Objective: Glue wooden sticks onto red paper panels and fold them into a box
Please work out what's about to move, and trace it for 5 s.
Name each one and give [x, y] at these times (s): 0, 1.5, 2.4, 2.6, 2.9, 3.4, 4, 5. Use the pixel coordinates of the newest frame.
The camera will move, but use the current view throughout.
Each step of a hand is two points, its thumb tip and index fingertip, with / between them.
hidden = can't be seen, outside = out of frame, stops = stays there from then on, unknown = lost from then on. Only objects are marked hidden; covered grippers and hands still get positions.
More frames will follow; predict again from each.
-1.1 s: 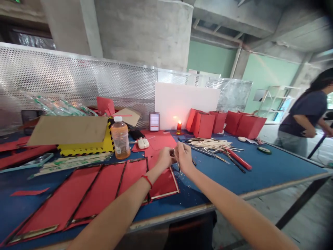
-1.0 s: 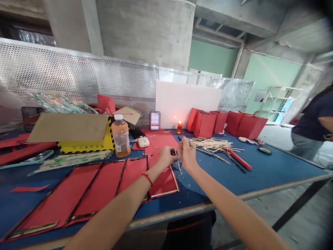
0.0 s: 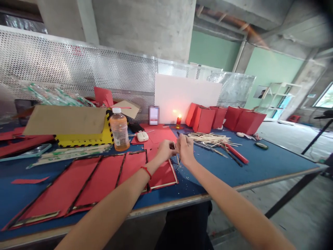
metal scissors: [179, 155] [178, 156] [180, 155] [178, 156] [182, 153] [186, 153] [185, 156] [182, 156]
left hand: [176, 152]/[176, 151] [176, 153]/[176, 151] [176, 153]/[177, 152] [176, 152]/[176, 150] [176, 154]/[174, 151] [174, 163]/[174, 162] [177, 161]/[177, 161] [175, 158]/[176, 161]
right hand: [179, 134]/[181, 145] [178, 132]/[182, 143] [177, 132]/[181, 144] [176, 133]/[180, 145] [182, 131]/[184, 142] [185, 131]/[187, 142] [183, 135]/[188, 146] [180, 133]/[186, 143]

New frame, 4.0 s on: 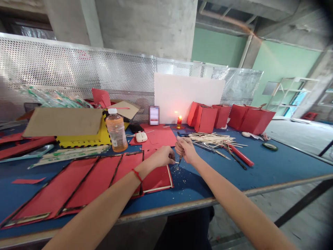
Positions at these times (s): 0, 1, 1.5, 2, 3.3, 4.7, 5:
metal scissors: [180, 159] [177, 161] [175, 165] [179, 165] [181, 162] [172, 167] [173, 162]
right hand: [177, 137]/[185, 148] [176, 135]/[183, 145] [175, 141]/[181, 154] [181, 144]/[186, 157] [185, 138]/[190, 150] [165, 145]/[175, 153] [171, 139]/[179, 149]

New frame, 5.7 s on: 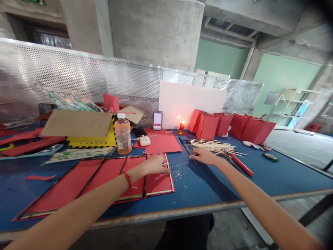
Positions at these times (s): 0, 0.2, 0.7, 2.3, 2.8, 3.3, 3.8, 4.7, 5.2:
thin wooden stick: [165, 164] [173, 164] [160, 162] [156, 147] stops
red paper panel sheet with stick frame: [106, 181] [106, 181] [126, 178] [122, 183] [122, 185] [122, 184] [120, 184] stops
black glue stick: [185, 146] [185, 146] [185, 146] [185, 146] [185, 146] [185, 146] [185, 146] [182, 142] [184, 128]
left hand: [169, 172]/[160, 170] [176, 174]/[171, 174] [160, 163]/[162, 165] [156, 157]/[157, 150] [157, 158]/[158, 154] unknown
right hand: [190, 155]/[196, 157] [191, 154]/[192, 150] [179, 164]/[181, 166] [160, 155]/[161, 157] [161, 157]/[160, 155] [163, 156]/[160, 156] [162, 155]/[161, 154] [186, 146]/[186, 147] [185, 135]/[185, 135]

